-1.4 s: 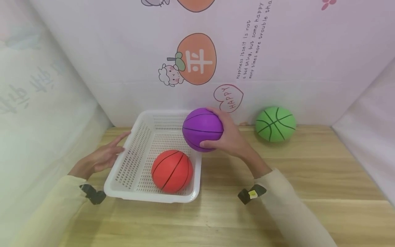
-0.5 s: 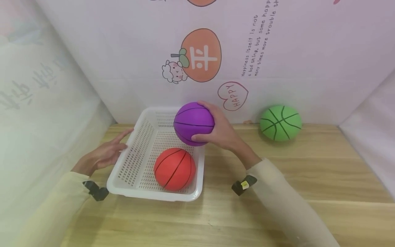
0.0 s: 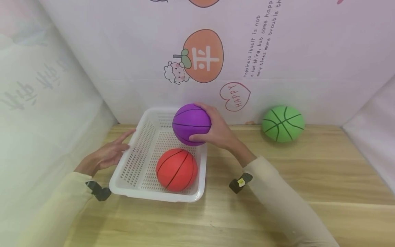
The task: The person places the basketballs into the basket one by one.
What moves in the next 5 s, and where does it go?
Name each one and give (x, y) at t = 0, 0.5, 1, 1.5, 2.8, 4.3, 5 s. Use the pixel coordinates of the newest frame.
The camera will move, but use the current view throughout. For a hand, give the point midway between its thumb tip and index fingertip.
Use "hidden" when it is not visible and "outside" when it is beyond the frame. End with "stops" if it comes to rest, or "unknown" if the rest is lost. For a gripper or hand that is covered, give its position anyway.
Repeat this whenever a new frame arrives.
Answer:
purple basketball: (192, 125) (187, 123) (184, 125) (183, 127) (183, 132) stops
right hand: (196, 120) (189, 119) (186, 121) (184, 123) (181, 128) (180, 126) (194, 117)

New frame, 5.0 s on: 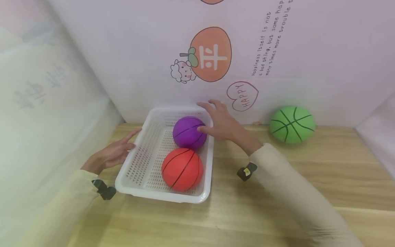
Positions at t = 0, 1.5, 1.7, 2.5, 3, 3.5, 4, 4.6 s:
right hand: (200, 117) (244, 114) (251, 114) (281, 115) (291, 116) (304, 117) (316, 114) (310, 116)

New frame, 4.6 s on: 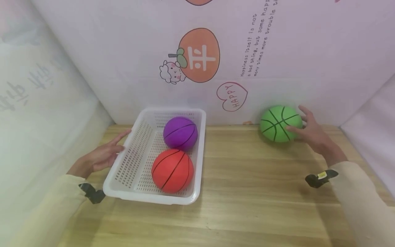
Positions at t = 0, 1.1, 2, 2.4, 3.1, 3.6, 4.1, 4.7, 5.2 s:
green basketball: (281, 124) (279, 124) (280, 123) (276, 123) (261, 123) (247, 121) (234, 117) (211, 117) (190, 117)
right hand: (297, 116) (288, 116) (290, 115) (285, 115) (269, 115) (254, 114) (240, 111) (217, 110) (195, 111)

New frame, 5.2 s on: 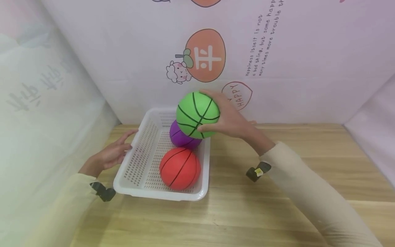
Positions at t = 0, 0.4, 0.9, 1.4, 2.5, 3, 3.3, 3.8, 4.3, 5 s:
green basketball: (198, 115) (185, 116) (170, 120) (158, 125) (150, 132) (152, 135) (152, 137) stops
right hand: (202, 110) (188, 110) (173, 113) (161, 120) (150, 130) (150, 133) (148, 136) (146, 136) (146, 134) (157, 127)

